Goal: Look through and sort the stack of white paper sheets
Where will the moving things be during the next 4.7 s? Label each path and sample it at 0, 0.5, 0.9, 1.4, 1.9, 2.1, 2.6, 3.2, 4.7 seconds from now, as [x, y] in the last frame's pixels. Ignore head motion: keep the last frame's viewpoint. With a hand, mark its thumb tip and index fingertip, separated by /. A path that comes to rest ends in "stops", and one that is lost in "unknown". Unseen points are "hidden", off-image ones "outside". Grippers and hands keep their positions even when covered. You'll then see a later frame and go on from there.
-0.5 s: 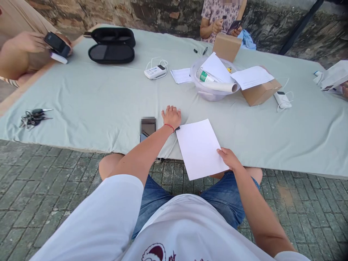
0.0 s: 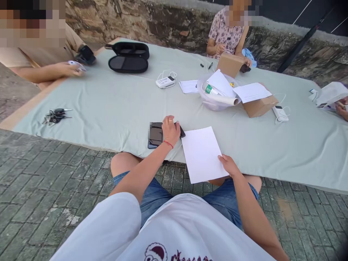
blank white paper sheets: [204, 154] [203, 154] [205, 158] [217, 163] [208, 163] [205, 162] [204, 162] [205, 161] hidden
left hand: [175, 123]/[173, 118] [163, 133]/[152, 126] [162, 134]/[150, 126] [180, 169]/[184, 179] [190, 174]/[188, 179] [190, 175]/[186, 179] [186, 171]/[182, 175] [183, 179]/[180, 183] [182, 165]/[181, 160]
right hand: [218, 155]/[214, 157] [218, 156]/[215, 158] [219, 158]/[216, 160] [230, 171]/[226, 169] [223, 171]/[221, 168] [220, 169]/[218, 167] [216, 173]/[214, 170] [218, 171]/[216, 167] unknown

